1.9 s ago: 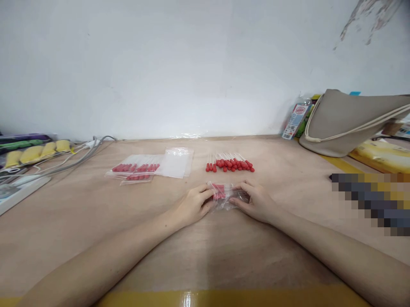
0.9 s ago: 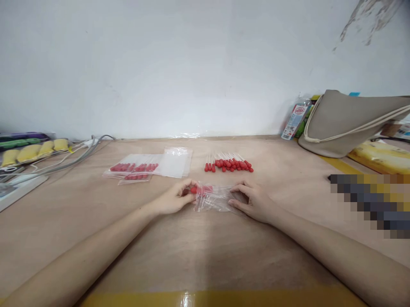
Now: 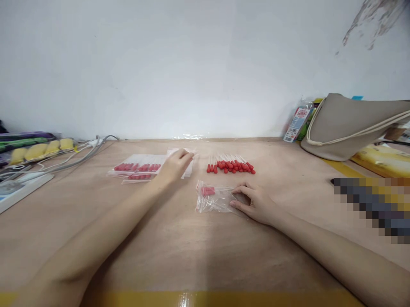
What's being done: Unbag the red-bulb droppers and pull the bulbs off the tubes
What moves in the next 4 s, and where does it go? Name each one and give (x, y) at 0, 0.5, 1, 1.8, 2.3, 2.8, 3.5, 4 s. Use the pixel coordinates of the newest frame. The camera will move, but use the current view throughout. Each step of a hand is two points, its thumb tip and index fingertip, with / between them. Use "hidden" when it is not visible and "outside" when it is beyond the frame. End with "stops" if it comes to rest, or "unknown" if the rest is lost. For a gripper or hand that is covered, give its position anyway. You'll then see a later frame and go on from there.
bunch of red-bulb droppers: (190, 157) (204, 165) stops
bunch of red-bulb droppers: (212, 192) (212, 192) (212, 192) (208, 191) (179, 158) (198, 137) (208, 164) (207, 166)
left hand: (190, 159)/(194, 156) (209, 169)/(209, 161) (196, 194)/(199, 193) (204, 195)/(205, 191) (177, 152)/(174, 147) (196, 138)/(198, 135) (212, 167)/(213, 166) (204, 212)/(212, 191)
right hand: (233, 203)/(232, 196) (233, 203)/(232, 196) (233, 203)/(232, 195) (234, 204)/(231, 196) (232, 204)/(230, 196) (233, 204)/(230, 196) (233, 204)/(230, 195) (232, 211)/(226, 191)

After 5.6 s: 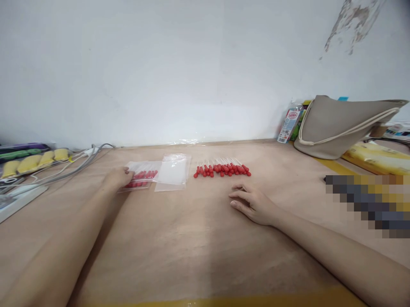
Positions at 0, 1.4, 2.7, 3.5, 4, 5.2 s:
bunch of red-bulb droppers: hidden (220, 207) hidden (221, 205) (221, 203) (164, 160)
right hand: (234, 204)/(229, 198) (234, 207)/(227, 195) (208, 205)/(218, 211) (233, 202)/(235, 198) (235, 200)/(234, 195) (237, 202)/(237, 197)

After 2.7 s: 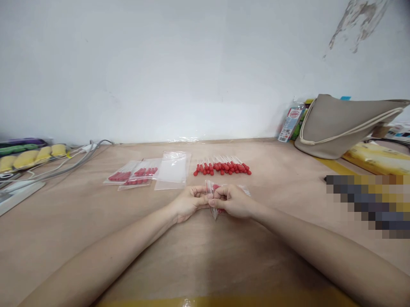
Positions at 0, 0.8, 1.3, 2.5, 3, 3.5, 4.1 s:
bunch of red-bulb droppers: hidden (221, 204) (221, 201) (163, 157) (189, 161) (192, 168) (192, 168)
left hand: (217, 196)/(218, 193) (208, 197)/(205, 190) (217, 206)/(218, 199) (162, 161)/(162, 154) (188, 167)/(193, 164) (194, 176)/(196, 170) (220, 199)/(220, 193)
right hand: (208, 203)/(218, 209) (233, 200)/(235, 196) (235, 198)/(234, 193) (237, 200)/(237, 195) (237, 200)/(237, 195) (237, 200)/(236, 195) (235, 202)/(228, 187)

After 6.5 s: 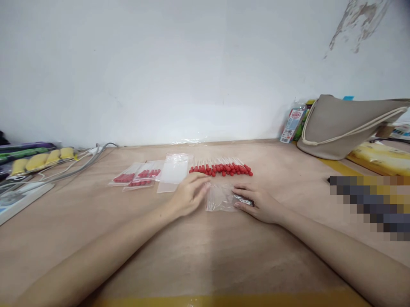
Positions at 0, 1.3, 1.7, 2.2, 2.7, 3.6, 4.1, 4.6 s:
clear zip bag: (224, 197) (170, 174) stops
clear zip bag: (150, 171) hidden (146, 172) (167, 181) (218, 204) (213, 207) stops
bunch of red-bulb droppers: hidden hidden (147, 174) (177, 188) (223, 208) (215, 211) (214, 210) (213, 207)
left hand: (208, 186)/(213, 178) (167, 159)/(169, 156) (153, 170)/(142, 165) unknown
right hand: (237, 205)/(231, 191) (239, 208)/(232, 200) (239, 208)/(232, 201) (238, 208)/(232, 200) (232, 197)/(232, 204) (217, 201)/(228, 204) (222, 197)/(228, 204) unknown

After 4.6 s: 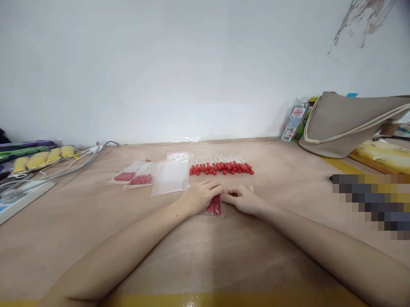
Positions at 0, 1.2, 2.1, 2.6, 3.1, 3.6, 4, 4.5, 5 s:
red-bulb dropper: hidden hidden hidden (222, 194) (227, 186) (235, 147) (245, 165) (245, 165) hidden
left hand: (217, 193)/(220, 194) (207, 210)/(211, 190) stops

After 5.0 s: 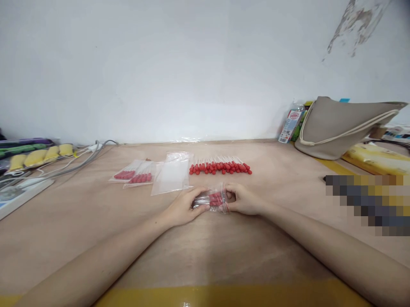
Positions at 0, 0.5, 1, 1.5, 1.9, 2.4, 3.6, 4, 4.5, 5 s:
clear zip bag: (211, 199) (211, 200) (211, 201) (213, 201) (213, 201) (212, 199) (200, 195) (197, 201) (195, 204) (198, 206)
red-bulb dropper: hidden (221, 198) (226, 201) (250, 167) (244, 161) (243, 164) hidden hidden hidden hidden
bunch of red-bulb droppers: (213, 201) (214, 202) (218, 204) (219, 201) (218, 201) (219, 198) (240, 164) (216, 155) (215, 164) (216, 166)
left hand: (208, 206)/(211, 191) (210, 207)/(212, 191) (211, 208)/(212, 192) (210, 208)/(211, 191) (210, 208)/(212, 192) (210, 208)/(212, 189) (206, 203)/(207, 197) (209, 211)/(214, 193) (206, 200)/(206, 200) (197, 196)/(194, 187)
right hand: (220, 211)/(220, 201) (218, 205)/(215, 200) (222, 209)/(219, 206) (254, 161)/(258, 161) (248, 164)/(245, 161) (225, 202)/(221, 194) (249, 166)/(249, 162) (211, 156)/(211, 155) (208, 163)/(210, 165) (213, 219)/(205, 201)

